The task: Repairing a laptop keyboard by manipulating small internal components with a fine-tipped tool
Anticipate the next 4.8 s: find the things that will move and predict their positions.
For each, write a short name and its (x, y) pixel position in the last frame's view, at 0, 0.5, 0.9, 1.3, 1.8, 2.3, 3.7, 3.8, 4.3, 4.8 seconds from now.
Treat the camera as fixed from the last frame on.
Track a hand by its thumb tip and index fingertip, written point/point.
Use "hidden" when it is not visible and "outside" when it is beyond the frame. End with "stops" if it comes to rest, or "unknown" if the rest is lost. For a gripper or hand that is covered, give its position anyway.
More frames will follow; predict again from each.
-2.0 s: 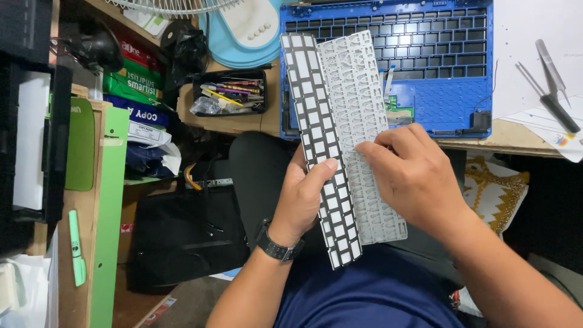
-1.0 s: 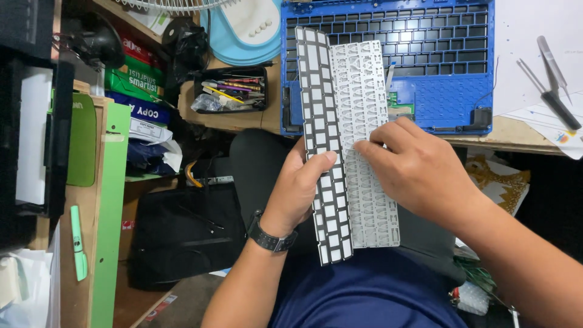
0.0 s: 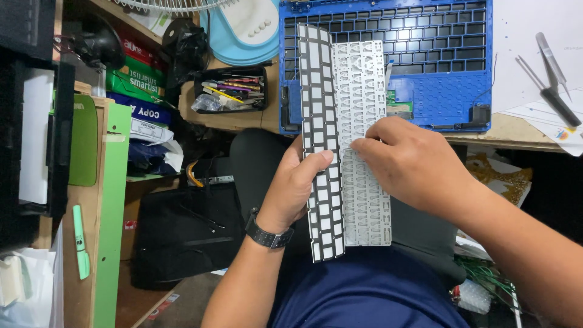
black laptop keyboard: (348, 143) (345, 142) (343, 140) (345, 145) (349, 148) (349, 149) (351, 144) (352, 144) (362, 143) (351, 139)
left hand: (328, 153)/(333, 129) (323, 151)/(330, 129) (324, 152)/(330, 129) (323, 151)/(333, 133) (328, 150)/(337, 141) (329, 150)/(338, 139) (330, 151)/(338, 130) (330, 151)/(339, 128) (340, 149)/(348, 130) (324, 144)/(333, 126)
right hand: (369, 149)/(362, 148) (364, 148)/(355, 144) (371, 151)/(364, 150) (363, 154)/(358, 150) (373, 160)/(363, 149) (373, 159)/(360, 154) (372, 161)/(358, 155) (370, 160)/(357, 155) (377, 162)/(367, 153) (386, 157)/(367, 154)

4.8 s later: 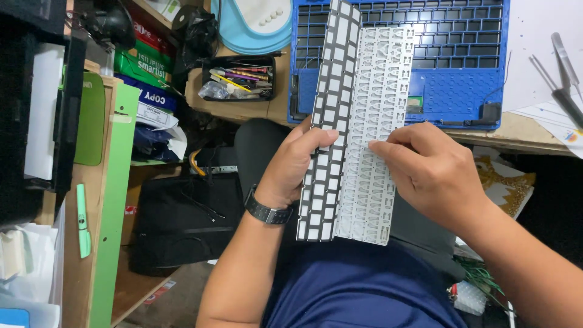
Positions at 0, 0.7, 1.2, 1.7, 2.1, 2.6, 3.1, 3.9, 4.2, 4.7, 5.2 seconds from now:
black laptop keyboard: (359, 129) (373, 123) (375, 123) (376, 125) (374, 124) (363, 115) (365, 113) (367, 112) (368, 113) (369, 102) (379, 85)
left hand: (331, 133)/(341, 116) (342, 146)/(353, 122) (344, 146)/(357, 122) (345, 148)/(360, 121) (345, 148)/(358, 119) (343, 126)/(349, 100) (344, 125)/(349, 99) (343, 132)/(348, 101) (345, 134)/(349, 101) (340, 122)/(349, 95) (358, 103)/(354, 73)
right hand: (393, 148)/(375, 145) (393, 153)/(377, 152) (390, 155)/(372, 153) (389, 157)/(371, 153) (382, 157)/(369, 154) (377, 134)/(371, 142) (374, 134)/(368, 140) (385, 138)/(378, 142) (387, 138)/(377, 137) (427, 114)/(422, 101) (399, 117)/(397, 99)

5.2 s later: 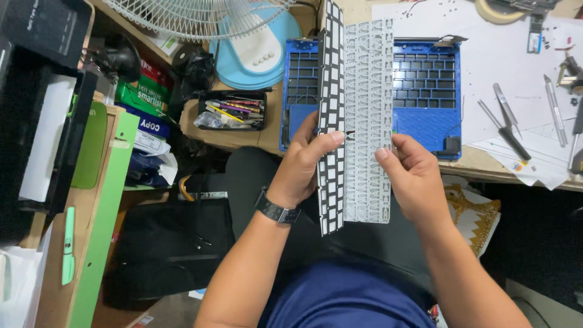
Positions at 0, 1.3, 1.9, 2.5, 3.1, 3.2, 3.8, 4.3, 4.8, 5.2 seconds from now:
black laptop keyboard: (359, 120) (449, 96) (455, 94) (466, 102) (443, 104) (444, 104) (444, 107) (563, 108) (562, 117) (549, 131)
small black keycap: hidden (359, 126) (365, 113) (377, 126) (365, 127) (366, 128) (371, 131) (415, 100) hidden hidden
slim silver tweezers: hidden hidden (507, 103) (518, 115) (492, 115) (493, 115) (493, 115) outside outside hidden
left hand: (342, 134)/(338, 110) (344, 116)/(351, 106) (359, 116)/(364, 106) (381, 133)/(382, 123) (369, 135)/(366, 110) (369, 136)/(365, 110) (374, 139)/(369, 115) (417, 100)/(418, 97) (468, 60)/(475, 59) (471, 61)/(478, 57)
right hand: (376, 147)/(374, 132) (476, 118)/(479, 104) (481, 113)/(485, 102) (493, 122)/(497, 111) (470, 122)/(472, 111) (470, 123)/(473, 112) (470, 125)/(474, 115) outside outside (576, 148)/(581, 135)

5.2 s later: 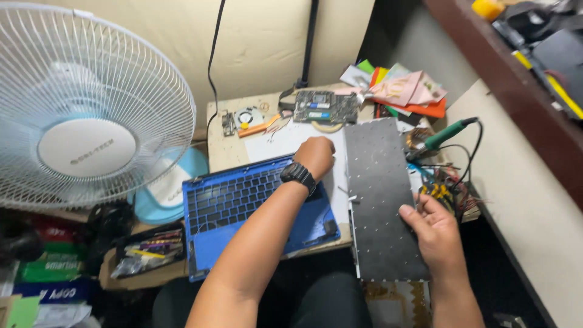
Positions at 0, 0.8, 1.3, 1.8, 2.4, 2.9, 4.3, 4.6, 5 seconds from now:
black laptop keyboard: (384, 200) (250, 240) (221, 268) (243, 271) (239, 269) (241, 270) (238, 274) (235, 272) (232, 266)
slim silver tweezers: hidden hidden (266, 296) (279, 307) (275, 303) (274, 305) (271, 307) (266, 314) hidden
left hand: (328, 159)/(333, 155) (252, 251)/(255, 260) (233, 282)/(228, 264) (239, 283)/(238, 265) (240, 286)/(232, 263) (239, 286)/(238, 266) (233, 283)/(233, 266) (227, 278)/(232, 268) (236, 269)/(236, 255)
right hand: (404, 208)/(403, 198) (274, 265)/(261, 258) (259, 301)/(255, 279) (286, 288)/(260, 281) (282, 285)/(258, 278) (282, 288)/(256, 280) (275, 291)/(254, 280) (267, 298)/(250, 286) (272, 269)/(260, 255)

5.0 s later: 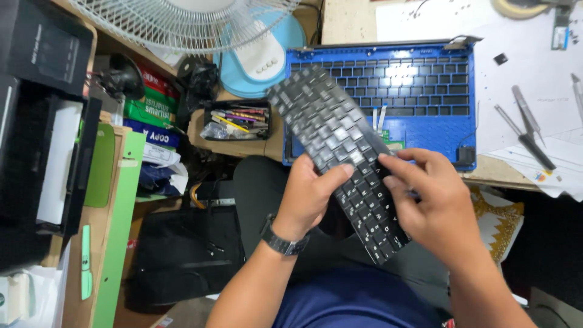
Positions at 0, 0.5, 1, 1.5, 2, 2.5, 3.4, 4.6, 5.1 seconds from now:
black laptop keyboard: (344, 162) (418, 104) (430, 83) (431, 81) (423, 90) (425, 103) (425, 99) (426, 103) (416, 115)
left hand: (350, 166)/(349, 151) (422, 99)/(424, 81) (422, 92)/(423, 74) (423, 95)/(426, 75) (424, 95)/(426, 76) (423, 103)/(424, 84) (420, 107)/(415, 90) (420, 109)/(408, 89) (408, 106)/(412, 87)
right hand: (393, 180)/(383, 160) (462, 124)/(456, 102) (466, 113)/(460, 89) (466, 116)/(458, 94) (460, 120)/(454, 98) (461, 127)/(455, 105) (454, 132)/(451, 111) (447, 143)/(451, 121) (447, 137)/(446, 118)

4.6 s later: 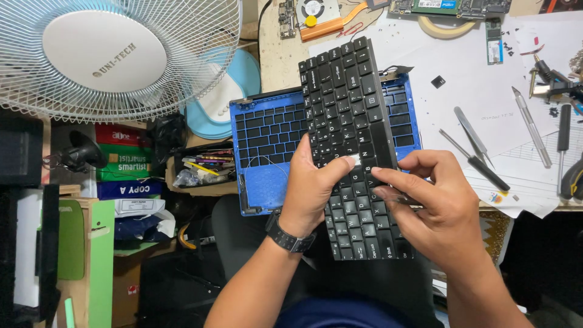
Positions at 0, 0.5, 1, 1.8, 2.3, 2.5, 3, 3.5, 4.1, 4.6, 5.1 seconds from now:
black laptop keyboard: (355, 151) (349, 164) (350, 162) (348, 155) (343, 185) (332, 185) (331, 187) (336, 185) (348, 174) (348, 184) (355, 178)
pointed steel tweezers: (472, 132) (472, 132) (472, 132) (472, 132) (472, 132) (472, 132) (470, 129) (448, 161) (398, 199) (383, 195) (379, 191)
left hand: (351, 158)/(340, 136) (338, 157)/(341, 136) (341, 160)/(343, 135) (342, 164)/(340, 140) (337, 188)/(334, 166) (327, 192)/(323, 167) (333, 201)/(322, 189) (340, 207)/(324, 192) (350, 211)/(347, 208) (346, 222)/(343, 218) (348, 210)/(353, 190)
right hand: (382, 190)/(379, 170) (383, 181)/(378, 164) (380, 186)/(370, 168) (404, 175)/(403, 146) (497, 124)/(499, 110) (508, 128)/(507, 115) (473, 142)/(471, 128) (449, 168)/(458, 151) (390, 193)/(401, 193) (389, 192)/(388, 184) (385, 192)/(383, 186)

